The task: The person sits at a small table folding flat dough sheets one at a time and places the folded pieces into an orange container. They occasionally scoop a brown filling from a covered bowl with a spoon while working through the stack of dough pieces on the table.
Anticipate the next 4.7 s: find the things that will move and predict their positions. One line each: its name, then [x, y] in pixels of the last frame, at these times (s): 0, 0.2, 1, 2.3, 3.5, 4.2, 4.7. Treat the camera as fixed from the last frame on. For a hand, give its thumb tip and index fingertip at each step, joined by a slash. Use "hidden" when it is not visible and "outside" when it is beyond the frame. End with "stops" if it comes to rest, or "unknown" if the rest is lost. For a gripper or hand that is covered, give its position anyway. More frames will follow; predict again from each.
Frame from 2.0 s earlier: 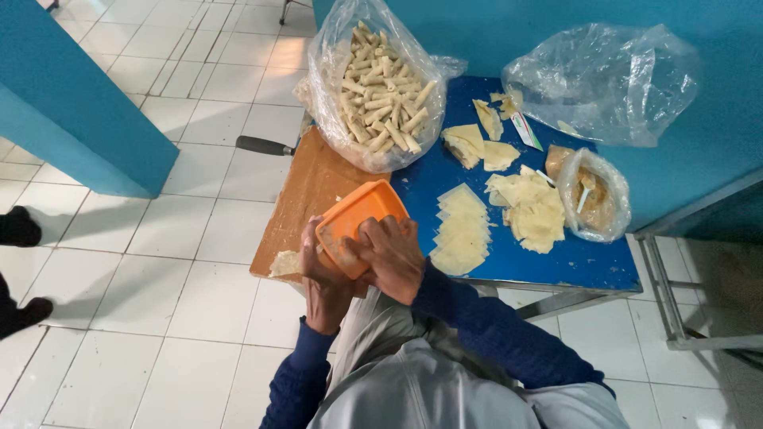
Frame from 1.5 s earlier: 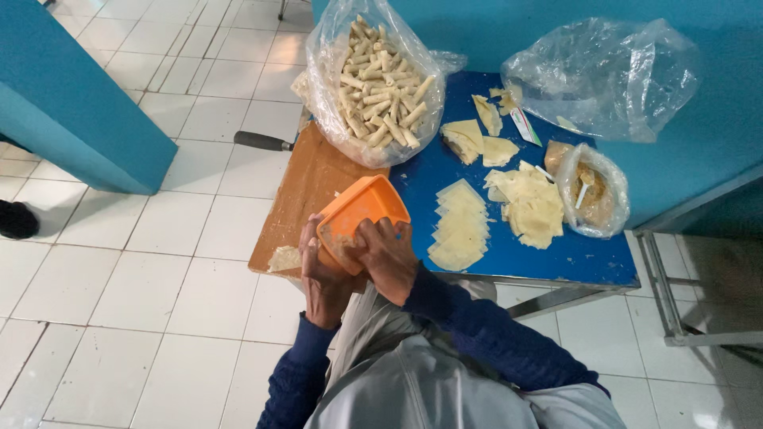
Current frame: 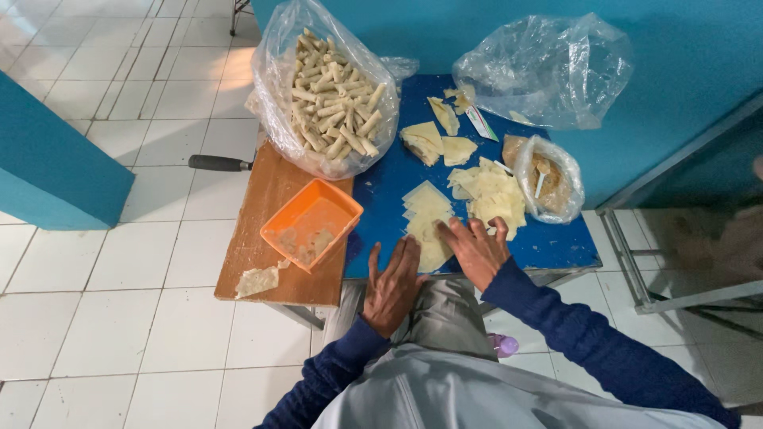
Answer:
left hand: [425, 279]/[416, 243] [423, 274]/[416, 242] [430, 265]/[416, 243] [427, 255]/[414, 235] [429, 255]/[416, 236] [409, 242]/[412, 239] [417, 222]/[412, 205]
right hand: [462, 242]/[440, 222] [463, 252]/[431, 232] [457, 226]/[430, 205] [452, 214]/[423, 194] [311, 276]/[320, 258] [450, 205]/[419, 191] [449, 205]/[432, 188]

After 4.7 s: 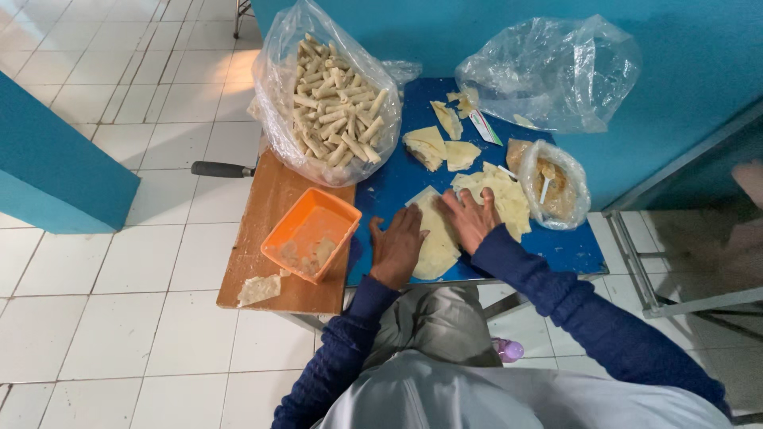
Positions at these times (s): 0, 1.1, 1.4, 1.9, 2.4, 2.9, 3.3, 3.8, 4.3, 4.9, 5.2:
white plastic spoon: [545, 185] [545, 185] [542, 184] [550, 159] [552, 164] [553, 168] [554, 172] [555, 182] [475, 222] [438, 251] [441, 244]
left hand: [425, 232]/[419, 214] [421, 234]/[416, 214] [420, 229]/[416, 212] [418, 228]/[414, 209] [414, 227]/[412, 207] [412, 225]/[410, 207] [409, 224]/[409, 205] [408, 246]/[397, 232] [408, 260]/[395, 250] [411, 252]/[406, 251] [420, 264]/[413, 248]
right hand: [457, 213]/[440, 196] [468, 214]/[443, 198] [553, 172]/[549, 165] [543, 168]/[556, 154] [560, 171]/[565, 160] [538, 147]/[530, 149] [565, 175]/[560, 172] [561, 190]/[562, 184] [491, 229]/[489, 224] [458, 260]/[446, 253] [466, 258]/[455, 249]

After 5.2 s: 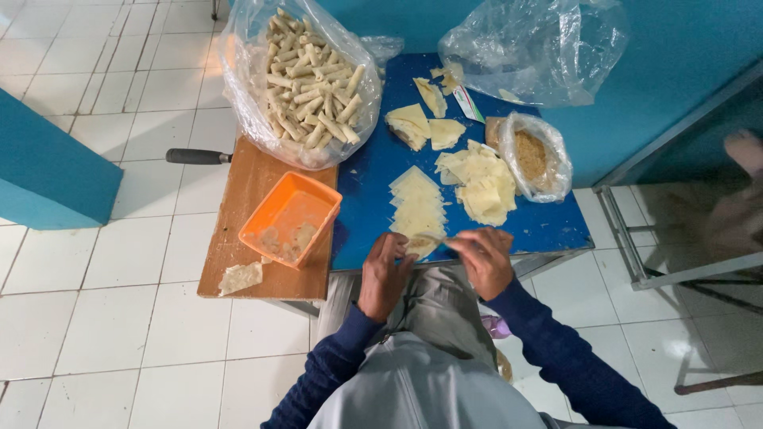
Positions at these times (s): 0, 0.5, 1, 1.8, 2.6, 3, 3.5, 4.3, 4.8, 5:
white plastic spoon: [434, 238] [486, 208] [539, 177] stops
thin dough sheet: [420, 245] [421, 243] [423, 241] [430, 242] [424, 245] [421, 249] [422, 244] [420, 240] [431, 211] [413, 217]
left hand: [414, 258]/[406, 243] [417, 260]/[409, 240] [416, 255]/[412, 238] [417, 262]/[429, 241] [415, 241]/[418, 240] [418, 252]/[419, 245] [419, 246]/[420, 243] [416, 245]/[415, 237] [425, 276]/[426, 246] [427, 278]/[427, 249]
right hand: [460, 250]/[448, 242] [537, 167]/[536, 156] [440, 257]/[448, 238] [431, 262]/[435, 232] [433, 241]/[433, 236] [427, 250]/[429, 241] [429, 244]/[424, 239] [443, 253]/[430, 234] [445, 234]/[422, 204] [431, 232]/[416, 210]

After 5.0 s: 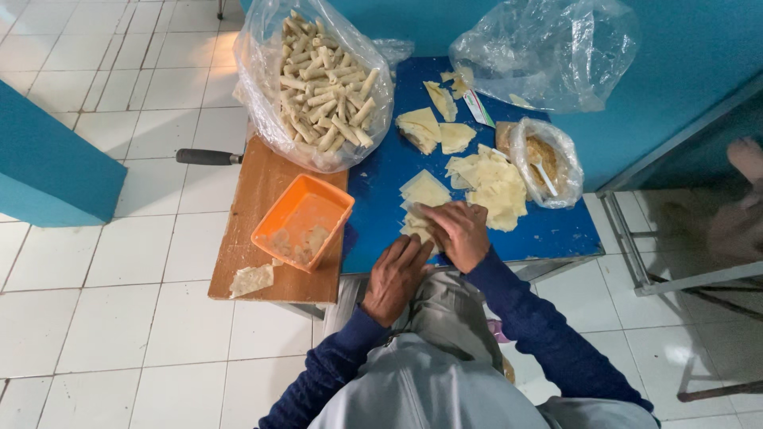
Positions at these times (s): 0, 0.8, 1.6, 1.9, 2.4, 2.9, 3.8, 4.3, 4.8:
white plastic spoon: [544, 175] [544, 175] [544, 175] [548, 174] [562, 181] [562, 183] [455, 233] [536, 182] [557, 162]
thin dough sheet: [417, 210] [431, 168] hidden hidden hidden hidden hidden hidden hidden
thin dough sheet: [423, 235] [423, 235] [423, 235] [423, 235] [423, 235] [423, 235] [423, 235] [423, 235] [438, 238]
left hand: [430, 271]/[431, 242] [434, 272]/[436, 241] [439, 269]/[441, 243] [438, 269]/[440, 243] [439, 266]/[442, 243] [440, 257]/[440, 238] [413, 245]/[408, 241] [425, 242]/[419, 230] [435, 259]/[426, 231]
right hand: [435, 226]/[420, 203] [439, 176]/[448, 132] [564, 172]/[567, 167] [551, 186]/[558, 173] [572, 194]/[570, 185] [578, 196]/[573, 185] [481, 239]/[467, 230] [554, 205]/[548, 192] [470, 237]/[466, 230]

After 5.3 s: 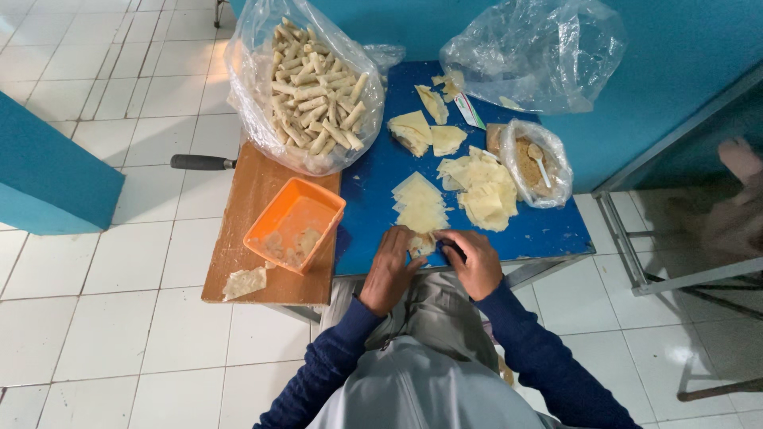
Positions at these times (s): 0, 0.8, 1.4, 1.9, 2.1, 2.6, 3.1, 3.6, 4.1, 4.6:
thin dough sheet: [422, 244] [421, 233] [417, 236] [418, 231] [418, 230] [418, 218] [423, 191] [428, 176] hidden hidden
left hand: [424, 263]/[414, 234] [413, 232]/[411, 233] [417, 234]/[415, 234] [414, 225]/[413, 226] [413, 228]/[413, 225] [413, 226]/[412, 217] [426, 251]/[424, 227] stops
right hand: [445, 247]/[439, 232] [431, 228]/[430, 224] [425, 238]/[426, 230] [427, 231]/[425, 222] [425, 230]/[426, 224] [438, 231]/[430, 217] [442, 210]/[418, 186] [436, 196]/[428, 171] [440, 89]/[426, 72] [551, 173]/[559, 168]

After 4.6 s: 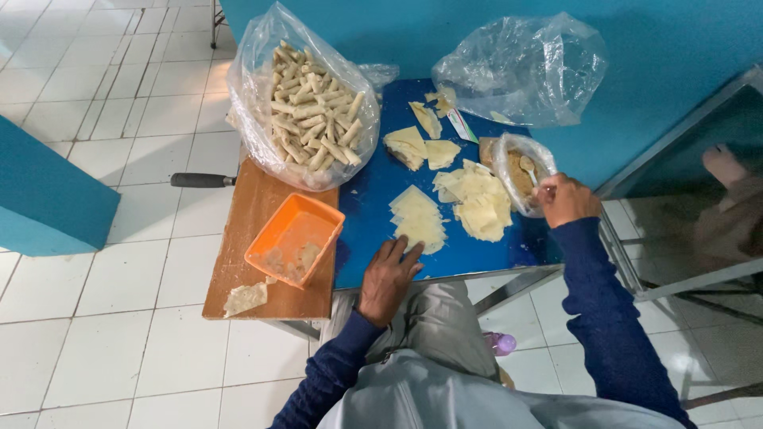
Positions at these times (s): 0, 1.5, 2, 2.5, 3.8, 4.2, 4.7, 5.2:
white plastic spoon: [532, 175] [495, 209] [439, 238] [435, 242] [529, 182] stops
left hand: [420, 268]/[421, 242] [401, 251]/[388, 237] [399, 245]/[396, 242] [391, 238]/[391, 235] [403, 245]/[399, 231] [412, 245]/[407, 226] [409, 234]/[408, 237] [412, 241]/[410, 239]
right hand: [540, 189]/[547, 184] [527, 225]/[519, 215] [470, 244]/[462, 238] [479, 253]/[466, 243] [442, 246]/[443, 240] [430, 250]/[429, 237] [428, 234]/[427, 226] [419, 239]/[423, 230]

